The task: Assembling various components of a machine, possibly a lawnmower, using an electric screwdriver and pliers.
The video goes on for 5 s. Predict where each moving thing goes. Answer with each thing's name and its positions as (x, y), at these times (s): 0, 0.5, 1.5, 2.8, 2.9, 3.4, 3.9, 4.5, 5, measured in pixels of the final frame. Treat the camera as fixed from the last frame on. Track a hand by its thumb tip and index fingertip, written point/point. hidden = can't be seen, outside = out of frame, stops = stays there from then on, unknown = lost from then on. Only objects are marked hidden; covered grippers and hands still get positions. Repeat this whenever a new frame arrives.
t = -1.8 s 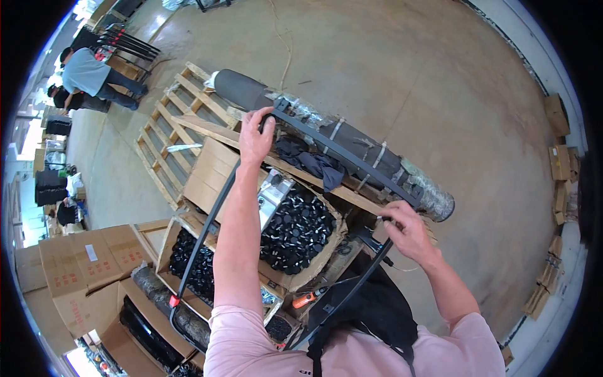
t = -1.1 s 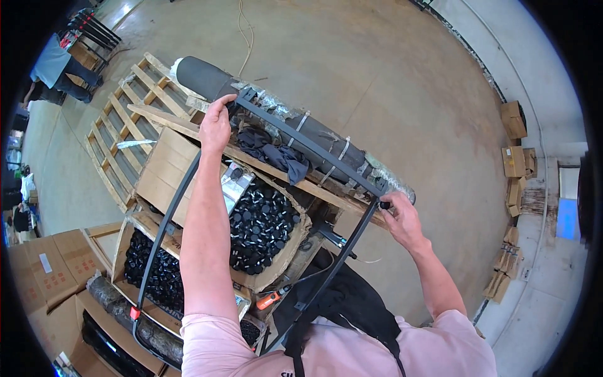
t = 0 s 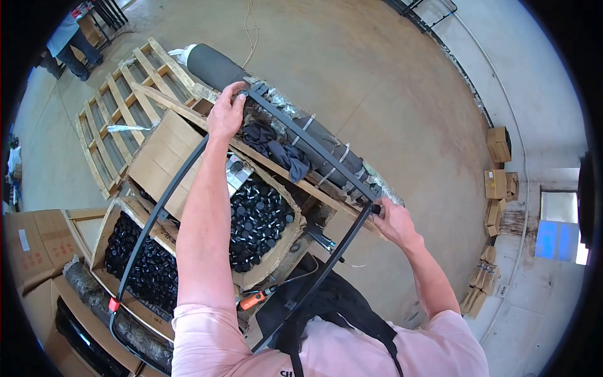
right hand: (372, 213)/(379, 209) (371, 204)/(380, 198) (370, 206)/(380, 201) (377, 216)/(386, 206) (375, 213)/(385, 203) (378, 217)/(384, 205) (373, 212)/(381, 200) (373, 209)/(389, 205) (388, 217)/(390, 210)

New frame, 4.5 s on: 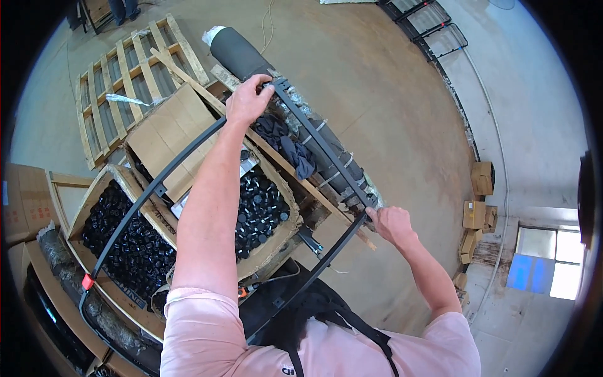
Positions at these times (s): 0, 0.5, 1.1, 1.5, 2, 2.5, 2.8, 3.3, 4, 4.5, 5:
black round screw knob: (262, 89) (256, 86) (258, 86) (260, 86) (275, 83) (275, 83) hidden hidden hidden hidden hidden
left hand: (266, 87)/(266, 79) (262, 86)/(264, 78) (262, 88)/(266, 76) (270, 94)/(264, 70) (233, 81)/(210, 69) (230, 78)/(203, 69) (265, 85)/(242, 56) (263, 85)/(244, 58) (260, 92)/(248, 82) (260, 91)/(240, 81) (261, 92)/(250, 90)
right hand: (366, 216)/(380, 215) (378, 226)/(380, 219) (378, 223)/(380, 221) (368, 228)/(377, 220) (360, 216)/(371, 219) (361, 216)/(371, 219) (357, 217)/(369, 218) (356, 217)/(367, 218) stops

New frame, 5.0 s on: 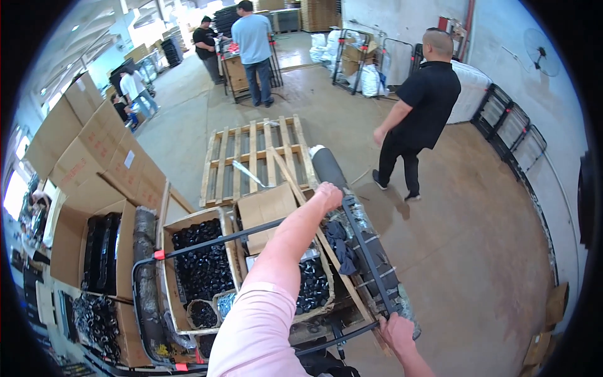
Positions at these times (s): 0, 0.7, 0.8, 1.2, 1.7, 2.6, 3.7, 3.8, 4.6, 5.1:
black power cord with colored wire ends: hidden hidden hidden hidden (91, 327) (86, 325) (64, 327) (73, 329) (77, 320) (158, 351)
left hand: (338, 204)/(332, 200) (223, 281)/(222, 282) (177, 297)/(178, 297) (80, 331)/(82, 333) (88, 322)/(91, 329) (88, 324)/(90, 329) (66, 322)/(70, 325) (66, 323)/(70, 325) (91, 343)/(80, 319) (161, 360)/(171, 362)
right hand: (381, 319)/(392, 323) (388, 310)/(401, 313) (391, 306)/(404, 309) (368, 321)/(380, 328) (324, 340)/(328, 331) (263, 358)/(273, 360) (257, 357)/(270, 350) (255, 357)/(267, 350) (188, 357)/(195, 355) (150, 333)/(152, 336)

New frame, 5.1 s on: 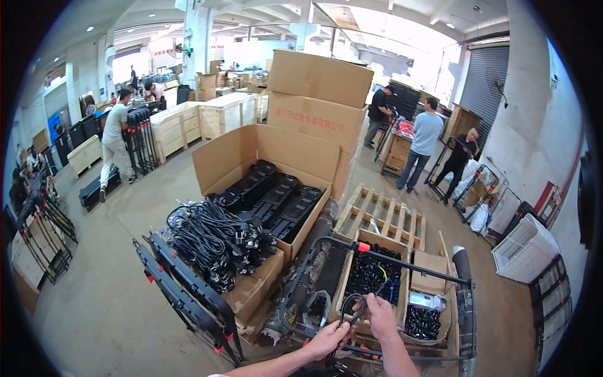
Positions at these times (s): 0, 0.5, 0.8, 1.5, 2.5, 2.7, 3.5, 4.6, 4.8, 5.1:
black power cord with colored wire ends: (351, 316) (360, 325) (367, 347) (396, 362) outside outside outside (292, 362) stops
left hand: (349, 325)/(353, 330) (358, 340)/(357, 352) (367, 363)/(362, 376) outside/(344, 362) (361, 367)/(362, 367) (362, 361)/(365, 358) (336, 374)/(345, 374) (293, 343)/(298, 348) stops
right hand: (370, 296)/(359, 299) (389, 282)/(382, 290) (406, 282)/(401, 289) (421, 321)/(410, 336) outside outside outside (297, 367)/outside stops

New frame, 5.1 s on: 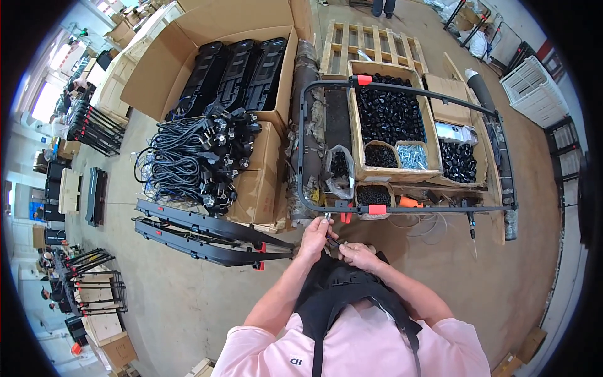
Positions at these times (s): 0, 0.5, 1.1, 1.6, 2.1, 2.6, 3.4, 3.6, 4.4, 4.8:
black power cord with colored wire ends: (334, 243) (336, 237) (340, 238) (341, 237) (337, 238) (321, 232) (331, 232) (325, 228) (318, 202) (313, 200)
left hand: (326, 219)/(332, 222) (327, 216)/(333, 218) (329, 214)/(335, 218) (328, 214)/(333, 217) (327, 215)/(334, 220) (310, 240)/(312, 237) (323, 253)/(326, 258) (318, 254)/(324, 255) (325, 223)/(330, 226) (321, 221)/(324, 221)
right hand: (340, 245)/(341, 259) (340, 242)/(341, 255) (344, 242)/(344, 255) (345, 242)/(345, 254) (342, 243)/(343, 255) (333, 225)/(328, 235) (327, 205)/(338, 206) (325, 194)/(329, 197) (316, 181)/(320, 189) (304, 173)/(306, 183)

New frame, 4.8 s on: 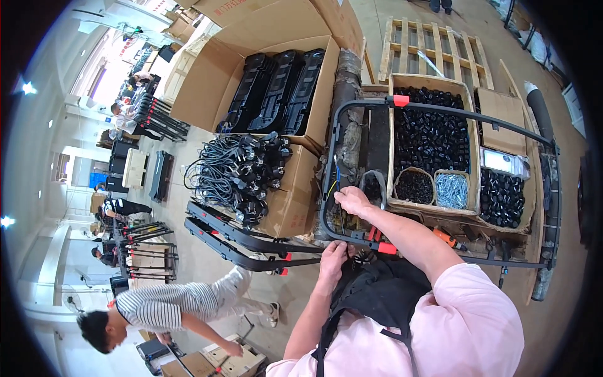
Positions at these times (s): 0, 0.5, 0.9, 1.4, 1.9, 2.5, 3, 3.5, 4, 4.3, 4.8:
black power cord with colored wire ends: (341, 221) (342, 222) (344, 219) (347, 217) (348, 216) (347, 213) (351, 212) (357, 209) (354, 214) stops
small black cord clip: hidden hidden hidden hidden hidden hidden hidden (376, 179) (376, 254) (370, 245) (355, 245)
left hand: (344, 243)/(347, 243) (346, 244)/(349, 245) (347, 243)/(351, 246) (351, 243)/(354, 245) (350, 242)/(353, 244) (349, 240)/(354, 242) (355, 237)/(359, 240) (360, 235)/(364, 239) (355, 237)/(359, 241) (353, 236)/(356, 239) (355, 239)/(359, 245)
right hand: (336, 195)/(338, 204) (334, 193)/(338, 201) (370, 183)/(370, 184) (374, 196)/(375, 195) (373, 183)/(375, 183) (377, 178)/(378, 181) (382, 180)/(381, 176) (377, 187)/(379, 180) (379, 257)/(377, 254) (371, 244)/(368, 247) (358, 242)/(353, 242)

